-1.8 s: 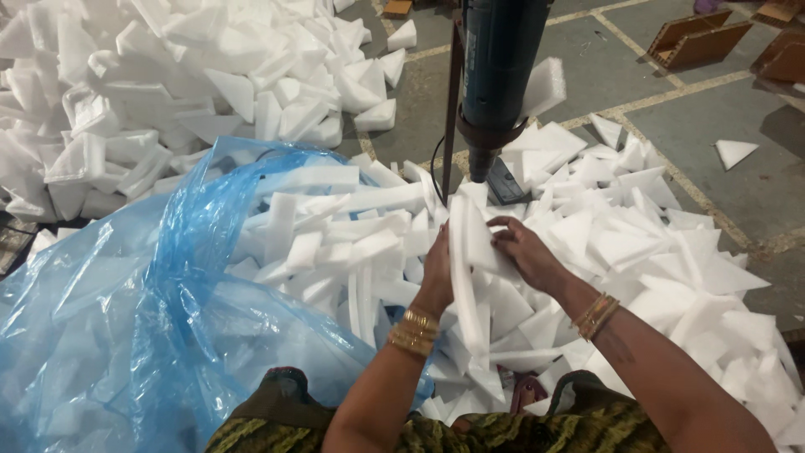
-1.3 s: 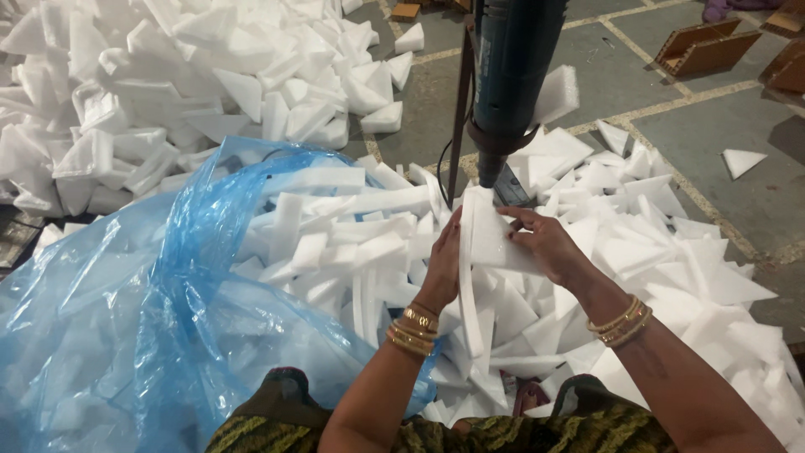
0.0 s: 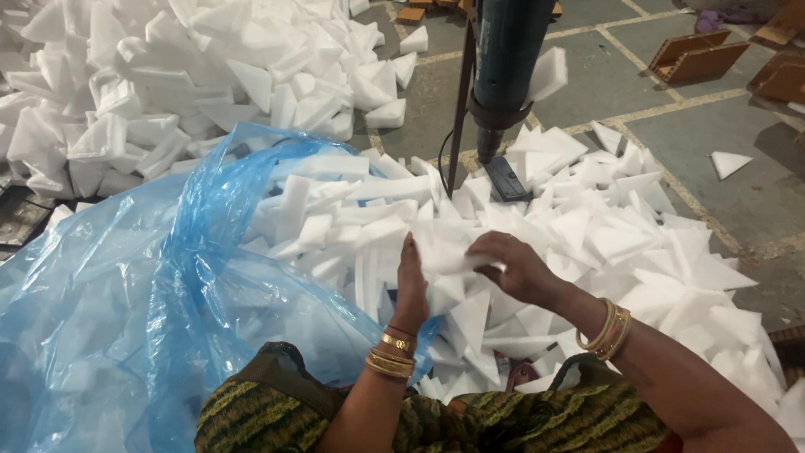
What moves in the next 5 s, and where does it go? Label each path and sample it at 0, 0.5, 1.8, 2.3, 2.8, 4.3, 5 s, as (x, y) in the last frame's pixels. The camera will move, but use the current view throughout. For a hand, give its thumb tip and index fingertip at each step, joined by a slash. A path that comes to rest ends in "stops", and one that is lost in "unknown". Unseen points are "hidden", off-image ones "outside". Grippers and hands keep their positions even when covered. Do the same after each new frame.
white foam strip: (425, 258) (401, 258) (407, 288) (418, 281) (408, 282) (433, 294) (436, 294)
white foam triangle: (453, 252) (440, 270) (429, 315) (440, 310) (433, 300) (455, 320) (459, 319)
white foam triangle: hidden hidden (520, 270) (461, 257) (452, 254) (459, 268) (460, 271)
left hand: (412, 244)/(413, 231) (393, 234)/(399, 221) (411, 259)/(403, 256) (426, 259)/(415, 249) (405, 252)/(395, 245) (433, 256)/(436, 241) (435, 259)/(438, 243)
right hand: (478, 275)/(470, 253) (493, 295)/(486, 286) (532, 277)/(550, 267) (481, 263)/(487, 243) (471, 261)/(475, 241) (469, 271)/(468, 246) (470, 273)/(469, 249)

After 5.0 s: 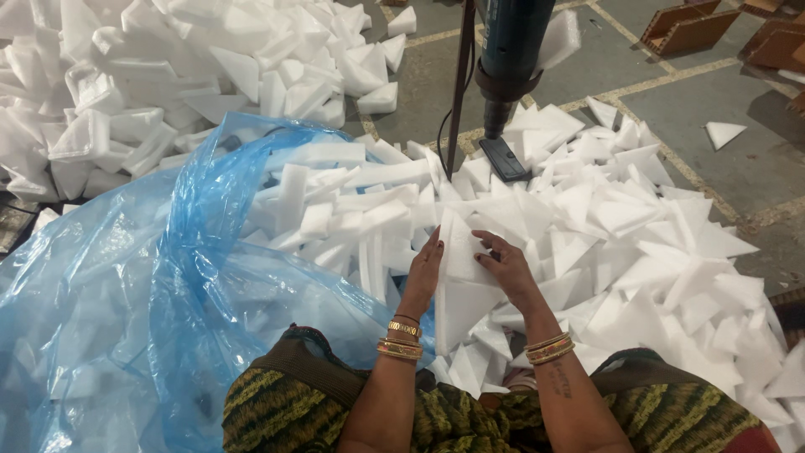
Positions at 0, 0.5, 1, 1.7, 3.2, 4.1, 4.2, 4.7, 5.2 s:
white foam strip: (443, 279) (465, 225) (475, 233) (456, 278) (464, 314) (498, 274) (495, 273) (488, 261) (494, 215)
white foam triangle: (467, 303) (486, 253) (495, 259) (478, 298) (501, 337) hidden hidden hidden hidden
white foam triangle: (465, 255) (485, 201) (498, 202) (478, 243) (491, 272) (476, 255) (472, 254) (467, 269) (471, 223)
left hand: (440, 245)/(442, 229) (470, 204)/(467, 178) (468, 192)/(474, 176) (450, 234)/(450, 212) (475, 262)/(494, 252) (479, 272)/(456, 226) (474, 274)/(452, 226) (471, 268)/(465, 228) (472, 218)/(468, 184)
right hand: (475, 257)/(474, 233) (497, 200)/(491, 181) (511, 202)/(507, 180) (491, 242)/(486, 214) (530, 249)/(512, 238) (538, 238)/(535, 224) (529, 237)/(529, 222) (491, 228)/(480, 221) (496, 179)/(484, 177)

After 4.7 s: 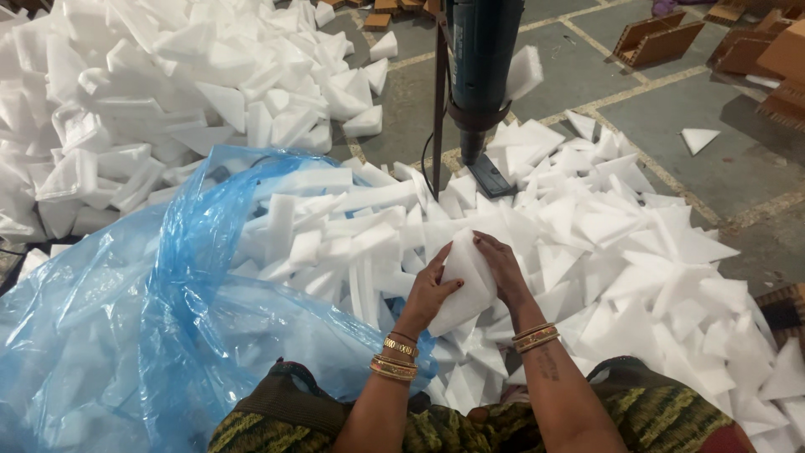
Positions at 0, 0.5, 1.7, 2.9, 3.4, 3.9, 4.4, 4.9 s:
white foam strip: (478, 274) (481, 228) (456, 281) (519, 316) (500, 310) (479, 281) (461, 264) (496, 289)
white foam triangle: (458, 283) (459, 237) (438, 290) (501, 317) (482, 318) (467, 280) (451, 270) (477, 293)
left hand: (461, 283)/(453, 243) (459, 233)/(454, 199) (445, 284)/(442, 242) (508, 316)/(519, 271) (490, 317)/(506, 264) (466, 305)/(471, 245) (450, 278)/(431, 236) (480, 305)/(475, 254)
right hand: (480, 241)/(469, 235) (481, 192)/(470, 191) (461, 241)/(444, 226) (528, 260)/(514, 256) (523, 260)/(500, 247) (493, 269)/(461, 282) (481, 285)/(487, 253) (503, 262)/(497, 247)

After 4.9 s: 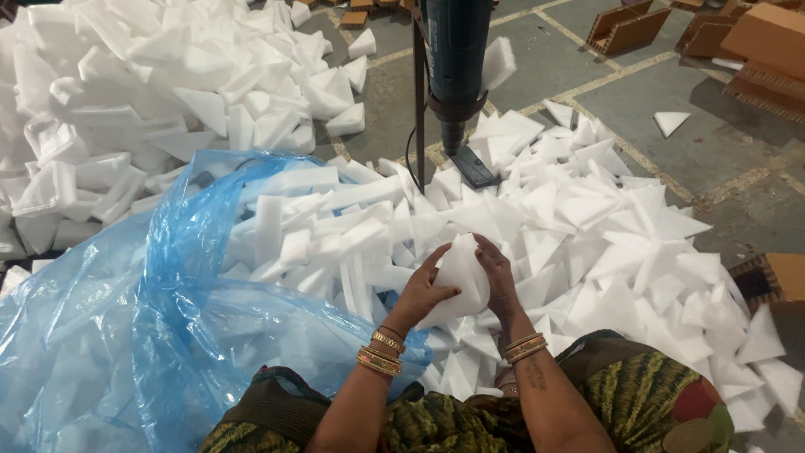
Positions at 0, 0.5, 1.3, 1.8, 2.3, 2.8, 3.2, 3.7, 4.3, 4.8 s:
white foam strip: (473, 277) (471, 278) (450, 184) (461, 233) (522, 276) (614, 293) (618, 302) (611, 293) (512, 286) (470, 277)
white foam triangle: (455, 282) (451, 285) (432, 191) (447, 237) (508, 280) (605, 280) (615, 285) (605, 284) (498, 290) (460, 280)
left hand: (458, 293)/(451, 244) (458, 297)/(450, 248) (438, 185)/(426, 140) (450, 243)/(438, 198) (510, 272)/(499, 227) (604, 282)/(599, 227) (611, 289)/(618, 228) (604, 301)/(615, 233) (522, 288)/(526, 218) (452, 283)/(469, 248)
right hand: (478, 251)/(472, 237) (473, 249)/(464, 239) (454, 146)/(442, 144) (458, 198)/(441, 191) (518, 233)/(496, 218) (633, 241)/(618, 213) (653, 241)/(634, 215) (641, 238)/(608, 217) (544, 241)/(525, 228) (499, 265)/(491, 239)

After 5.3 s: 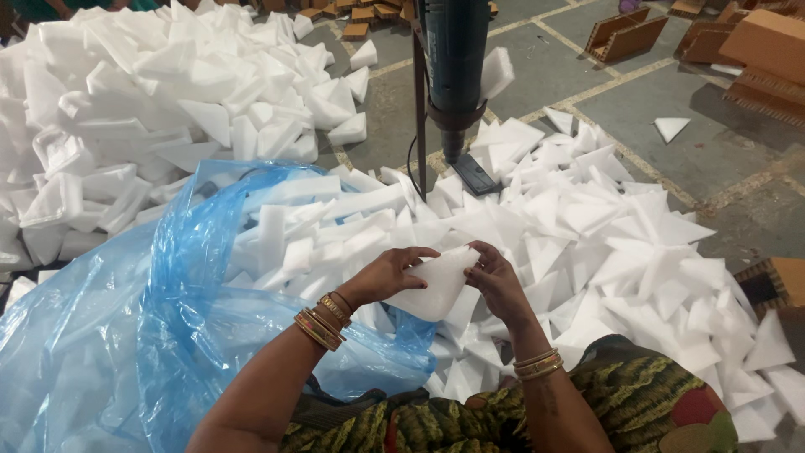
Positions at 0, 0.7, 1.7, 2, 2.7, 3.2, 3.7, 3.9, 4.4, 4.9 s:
white foam strip: (440, 284) (437, 220) (445, 291) (435, 284) (432, 282) (385, 328) hidden hidden hidden (158, 184)
white foam triangle: (430, 287) (427, 229) (435, 299) (426, 292) (422, 290) (377, 330) hidden hidden hidden hidden
white foam strip: hidden hidden hidden hidden hidden hidden hidden hidden (360, 296) (349, 279)
left hand: (425, 287)/(438, 254) (428, 234)/(426, 186) (435, 304)/(447, 241) (430, 293)/(435, 229) (423, 293)/(431, 229) (378, 321)/(410, 293) (267, 207)/(242, 185) (313, 244)/(307, 220) (362, 280)/(349, 271) (366, 292)/(339, 281)
right hand: (468, 270)/(468, 246) (455, 192)/(446, 186) (476, 257)/(459, 247) (469, 249)/(444, 236) (465, 256)/(442, 239) (468, 262)/(456, 264) (457, 293)/(453, 290) (458, 304)/(462, 301) (449, 357)/(455, 328) (464, 371)/(455, 326)

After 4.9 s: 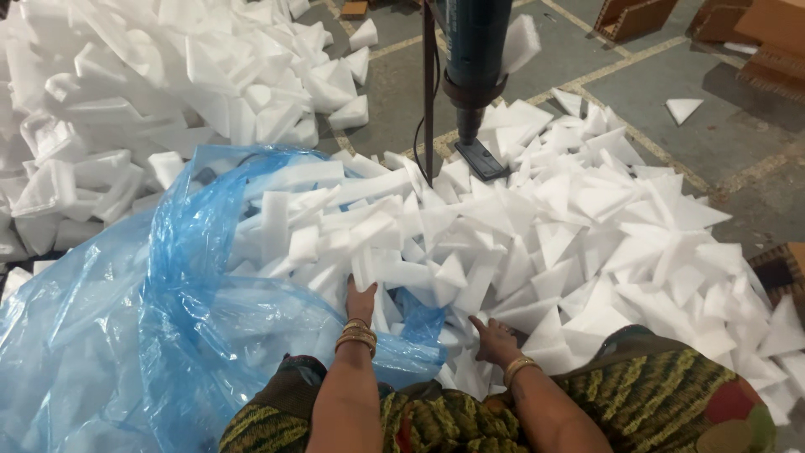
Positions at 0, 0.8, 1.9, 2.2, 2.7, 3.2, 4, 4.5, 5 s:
white foam strip: (362, 267) (396, 273) (440, 286) (442, 288) (428, 289) (436, 293) (458, 221) (451, 263) (445, 292)
white foam triangle: hidden hidden (463, 245) (469, 247) (466, 263) (467, 263) (477, 195) (472, 228) (467, 252)
left hand: (379, 280)/(352, 269) (395, 237)/(372, 226) (428, 245)/(423, 225) (443, 243)/(436, 221) (430, 239)/(434, 226) (444, 243)/(447, 225) (449, 171)/(464, 168) (445, 213)/(452, 196) (440, 239)/(446, 220)
right hand: (478, 359)/(468, 315) (470, 318)/(478, 319) (505, 241)/(521, 237) (493, 244)/(507, 228) (481, 258)/(477, 236) (479, 257)/(475, 238) (484, 182)/(477, 169) (485, 219)/(478, 204) (476, 244)/(472, 228)

